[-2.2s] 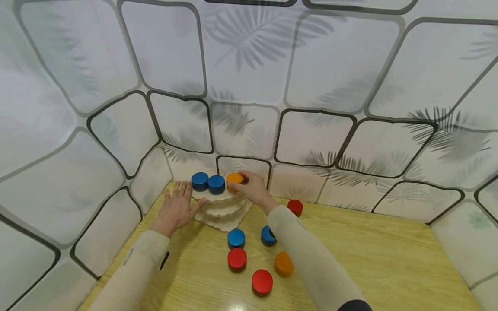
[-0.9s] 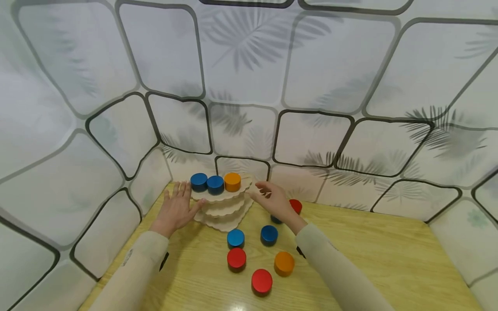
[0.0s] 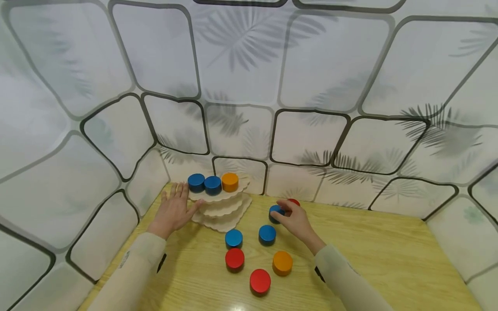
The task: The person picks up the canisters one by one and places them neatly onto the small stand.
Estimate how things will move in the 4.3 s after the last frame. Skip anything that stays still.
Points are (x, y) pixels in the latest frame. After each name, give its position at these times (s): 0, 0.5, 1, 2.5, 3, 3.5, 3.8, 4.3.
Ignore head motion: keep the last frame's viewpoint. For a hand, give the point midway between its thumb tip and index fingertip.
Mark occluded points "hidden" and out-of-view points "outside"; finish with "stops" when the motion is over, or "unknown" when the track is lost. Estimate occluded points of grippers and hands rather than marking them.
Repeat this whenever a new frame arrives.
blue round canister: (275, 213) (277, 212) (277, 213) (274, 211) (266, 198) (257, 187) (254, 182) (249, 179)
right hand: (274, 206) (276, 207) (275, 209) (274, 209) (266, 196) (256, 185) (254, 180) (249, 177)

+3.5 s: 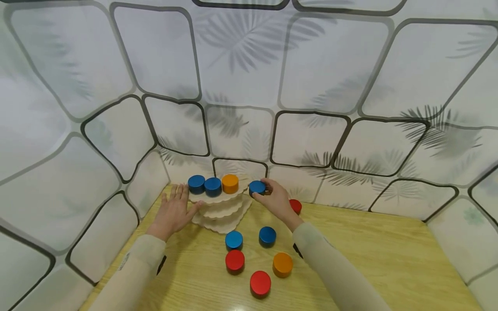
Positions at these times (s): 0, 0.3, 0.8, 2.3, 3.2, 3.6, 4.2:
blue round canister: (257, 188) (255, 184) (249, 180) (244, 177) stops
right hand: (257, 187) (254, 182) (249, 179) (245, 174) (243, 174) (244, 174) (263, 180)

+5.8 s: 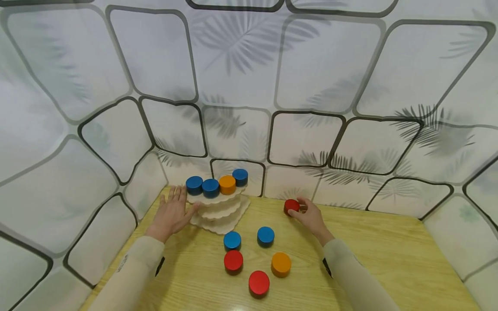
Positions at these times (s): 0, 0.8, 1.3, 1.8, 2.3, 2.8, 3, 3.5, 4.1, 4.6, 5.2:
red round canister: (291, 207) (291, 207) (290, 206) (280, 204) (262, 203) (244, 206) (240, 207) (233, 210) (227, 210) (223, 210) (222, 210)
right hand: (293, 203) (292, 205) (291, 205) (281, 202) (262, 202) (243, 206) (239, 207) (233, 209) (226, 210) stops

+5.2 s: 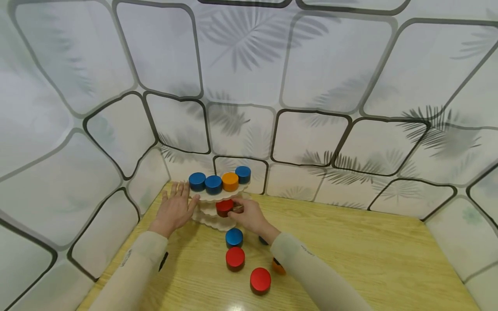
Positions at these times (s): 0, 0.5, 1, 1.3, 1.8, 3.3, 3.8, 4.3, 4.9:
red round canister: (224, 207) (219, 207) (215, 207) (211, 207) stops
right hand: (229, 206) (223, 208) (221, 206) (220, 206) (217, 206) (252, 212) (264, 218) (268, 226) (267, 231)

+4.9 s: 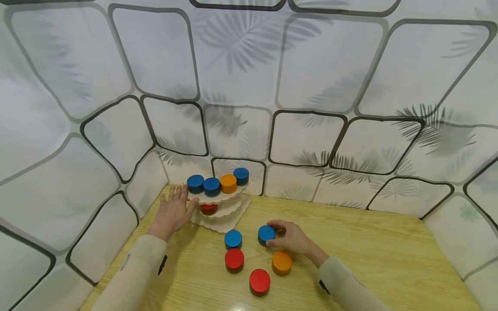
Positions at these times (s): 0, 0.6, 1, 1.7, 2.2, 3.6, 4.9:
blue round canister: (266, 235) (265, 235) (263, 231) (248, 223) (239, 215) (229, 207) (224, 206)
right hand: (266, 232) (266, 234) (263, 230) (248, 221) (239, 215) (229, 207) (226, 209)

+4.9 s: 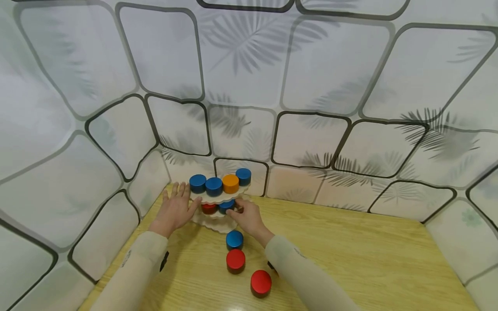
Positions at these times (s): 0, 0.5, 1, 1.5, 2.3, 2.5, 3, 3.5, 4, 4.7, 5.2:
right hand: (228, 210) (227, 209) (226, 208) (233, 205) (259, 218) (266, 225) (281, 241) (284, 255) (284, 259) stops

